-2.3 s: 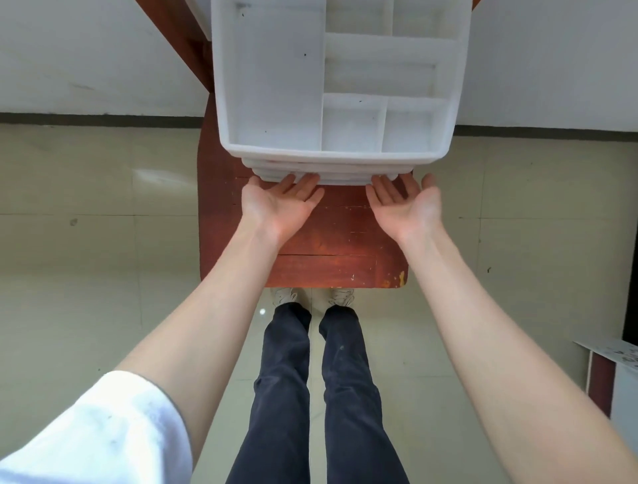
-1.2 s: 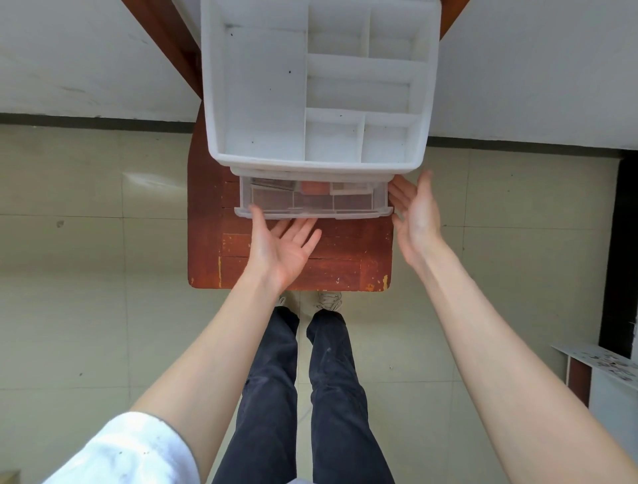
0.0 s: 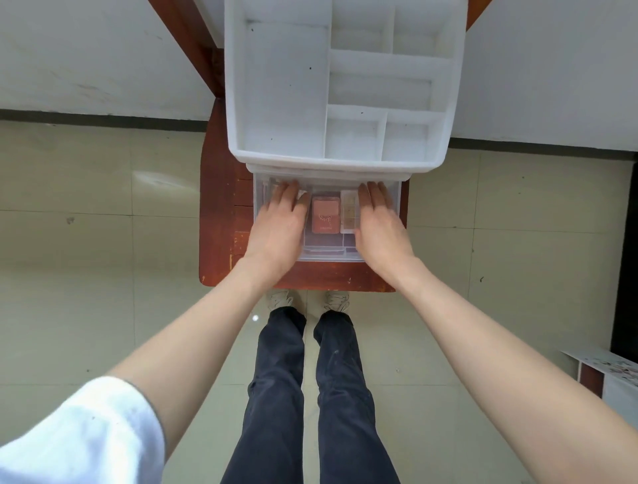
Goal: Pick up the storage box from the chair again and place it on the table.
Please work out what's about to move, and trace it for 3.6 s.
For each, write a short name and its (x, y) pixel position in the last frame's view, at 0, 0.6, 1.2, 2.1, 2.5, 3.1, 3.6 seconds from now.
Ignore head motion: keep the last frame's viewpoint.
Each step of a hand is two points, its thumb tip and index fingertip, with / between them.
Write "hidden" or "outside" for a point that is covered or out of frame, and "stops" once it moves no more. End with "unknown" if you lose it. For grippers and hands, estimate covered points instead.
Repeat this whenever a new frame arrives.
clear plastic drawer: (327, 222) (327, 222) (327, 222) (329, 221) (329, 191) stops
brown nine-pan eyeshadow palette: (297, 207) (300, 216) (352, 223) (248, 258) (225, 193) (224, 248) hidden
white pastel eyeshadow palette: (357, 212) (364, 216) (437, 237) (456, 259) (451, 198) (487, 279) hidden
pink rectangular blush compact: (326, 215) (326, 215) (352, 222) (251, 229) (250, 222) (248, 210) hidden
left hand: (287, 224)/(303, 188) (270, 241)/(281, 223) (337, 221)/(335, 204) (234, 253)/(239, 241) (213, 201)/(216, 175) (223, 231)/(242, 215) (505, 477)/(511, 452)
right hand: (365, 228)/(365, 181) (375, 219)/(366, 205) (416, 245)/(409, 237) (419, 254)/(402, 240) (411, 221)/(384, 206) (423, 259)/(400, 245) outside

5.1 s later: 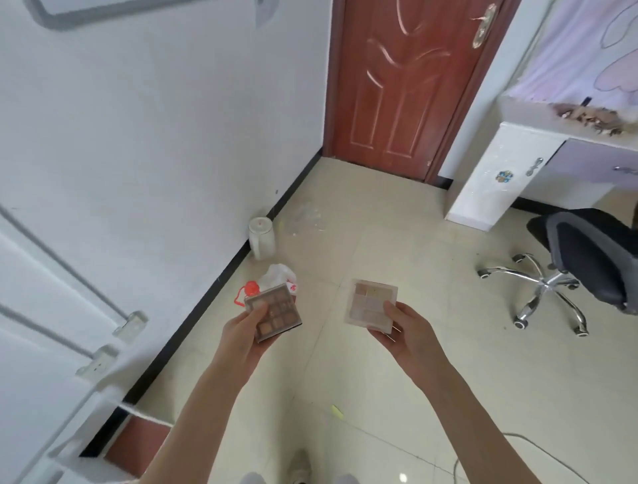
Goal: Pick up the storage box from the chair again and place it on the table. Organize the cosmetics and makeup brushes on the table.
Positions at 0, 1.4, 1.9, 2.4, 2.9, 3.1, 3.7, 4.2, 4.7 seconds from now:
brown nine-pan eyeshadow palette: (273, 312) (487, 125) (527, 112) (569, 98) (576, 94) (582, 94) (613, 107) (605, 110) (607, 108)
white pastel eyeshadow palette: (372, 305) (535, 128) (567, 118) (606, 100) (610, 98) (614, 99) (629, 112) (620, 113) (623, 114)
left hand: (268, 304)/(280, 299) (488, 120)/(491, 125) (527, 107)/(531, 112) (570, 96)/(571, 99) (576, 93)/(578, 95) (581, 94)/(584, 96) (612, 104)/(605, 105) (608, 104)/(603, 100) (621, 121)/(618, 120)
right hand: (382, 305)/(375, 302) (542, 128)/(536, 129) (574, 119)/(569, 119) (612, 101)/(609, 101) (615, 99)/(613, 99) (620, 99)/(616, 100) (636, 112)/(632, 112) (626, 113)/(629, 112) outside

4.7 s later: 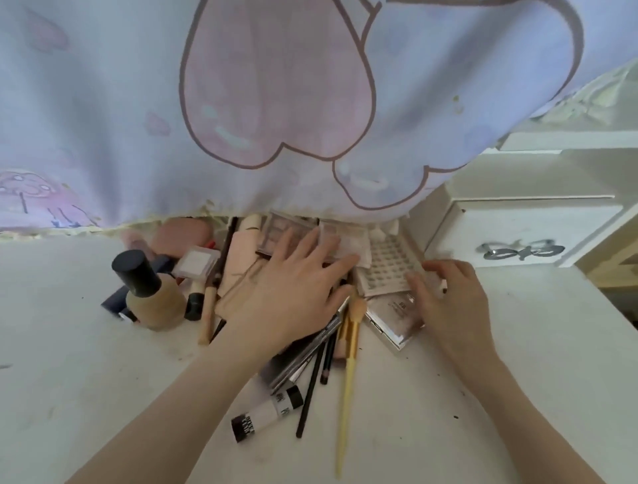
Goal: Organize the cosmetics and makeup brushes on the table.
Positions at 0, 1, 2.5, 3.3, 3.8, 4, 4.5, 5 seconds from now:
clear false eyelash case: (389, 265) (452, 263) outside outside outside outside outside outside
left hand: (345, 285)/(345, 261) (409, 237)/(378, 200) outside outside outside outside outside outside
right hand: (411, 275)/(419, 263) (497, 285)/(505, 293) outside (11, 319)/outside (48, 344)/(11, 319) (33, 351)/(30, 329) (10, 355)/(36, 291) (18, 311)/(50, 264)

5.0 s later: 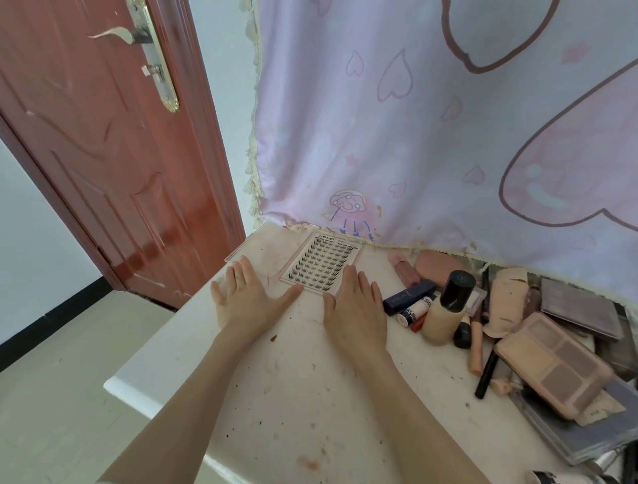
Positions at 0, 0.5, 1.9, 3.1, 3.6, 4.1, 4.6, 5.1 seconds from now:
foundation bottle with black cap: (447, 309) (447, 309) (435, 328) (399, 361) (399, 369) (401, 367) (358, 354) (252, 305)
left hand: (300, 284)/(240, 253) (273, 287)/(246, 269) (430, 295)/(451, 274) (397, 325)/(406, 292) (396, 331)/(406, 289) (384, 332)/(400, 294) (359, 311)/(354, 290) (252, 284)/(254, 261)
right hand: (331, 287)/(349, 261) (328, 311)/(348, 278) (418, 345)/(417, 322) (380, 376)/(372, 349) (386, 387)/(373, 356) (382, 383)/(376, 353) (333, 380)/(340, 328) (247, 328)/(249, 295)

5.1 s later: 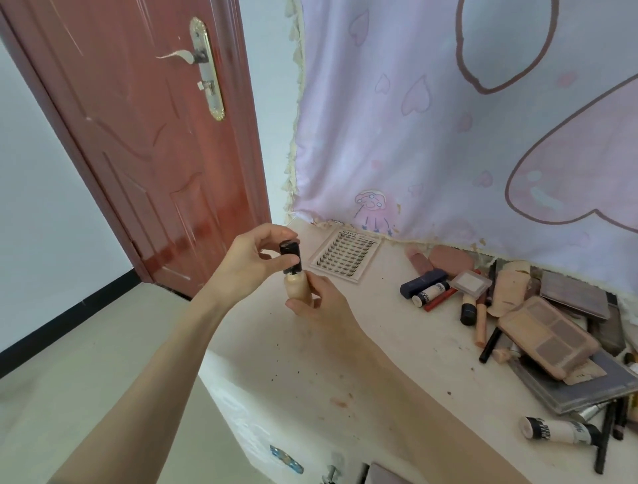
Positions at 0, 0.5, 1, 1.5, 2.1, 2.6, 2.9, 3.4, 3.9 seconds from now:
foundation bottle with black cap: (295, 276) (268, 257) (265, 244) (270, 236) stops
round pink powder compact: (451, 260) (451, 260) (451, 260) (451, 260) (450, 257) (450, 254) (450, 252) (436, 249) (386, 296)
left hand: (296, 260)/(299, 240) (273, 240)/(278, 216) (245, 275)/(257, 255) (254, 283)/(262, 260) (380, 301)/(384, 290) (390, 303)/(387, 279) (394, 304)/(387, 282) (392, 306)/(387, 285) (357, 273)/(368, 266)
right hand: (287, 298)/(288, 272) (271, 270)/(270, 265) (268, 267)/(270, 262) (288, 268)/(289, 253) (433, 256)/(429, 256) (425, 261)/(425, 264) (436, 257)/(429, 252) (426, 261)/(431, 238) (384, 291)/(384, 288)

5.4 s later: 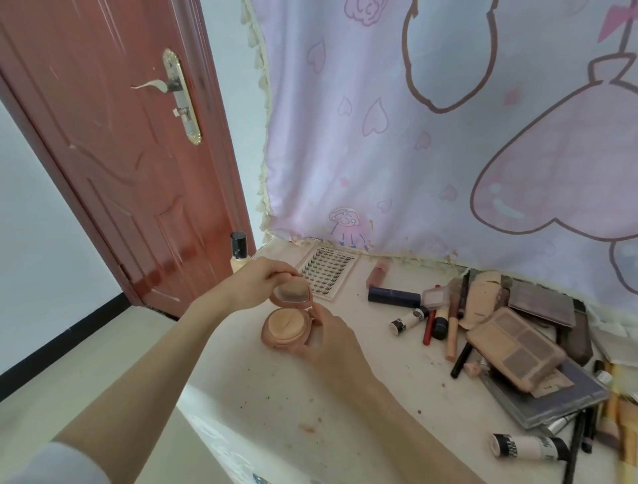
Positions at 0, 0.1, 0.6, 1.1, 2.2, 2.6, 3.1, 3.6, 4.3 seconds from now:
round pink powder compact: (286, 326) (281, 323) (269, 308) stops
navy rectangular lipstick: (394, 297) (394, 297) (394, 297) (394, 297) (472, 322) (466, 328) stops
small white tube with black label: (409, 320) (409, 320) (409, 320) (409, 320) (488, 373) (497, 377) (508, 382) stops
pale concealer stick with black ends: (528, 447) (528, 447) (528, 447) (528, 447) (528, 447) (528, 447) (528, 447) (528, 447) outside
small square clear compact: (436, 297) (436, 297) (436, 297) (436, 297) (502, 324) (516, 303) (541, 327) (555, 401) outside
thin red cosmetic pencil: (430, 327) (430, 327) (430, 327) (430, 327) (504, 349) (501, 346) stops
pink lip gloss tube: (378, 273) (378, 273) (378, 273) (378, 273) (471, 299) (462, 312) stops
tan contour palette: (515, 348) (515, 348) (515, 348) (515, 348) outside outside stops
flat dark gray palette: (545, 394) (545, 394) (545, 394) (545, 394) outside outside stops
left hand: (288, 274)/(301, 278) (286, 271)/(300, 278) (280, 253)/(295, 258) (270, 256)/(295, 245) (487, 322)/(469, 290) (604, 396)/(613, 345) (544, 469)/(557, 423) (530, 462)/(534, 414) outside
right hand: (277, 338)/(292, 306) (271, 334)/(291, 307) (259, 318)/(285, 301) (266, 314)/(284, 294) (491, 322)/(479, 294) (528, 327)/(516, 292) (526, 332)/(518, 302) (531, 393)/(529, 353) outside/(570, 480)

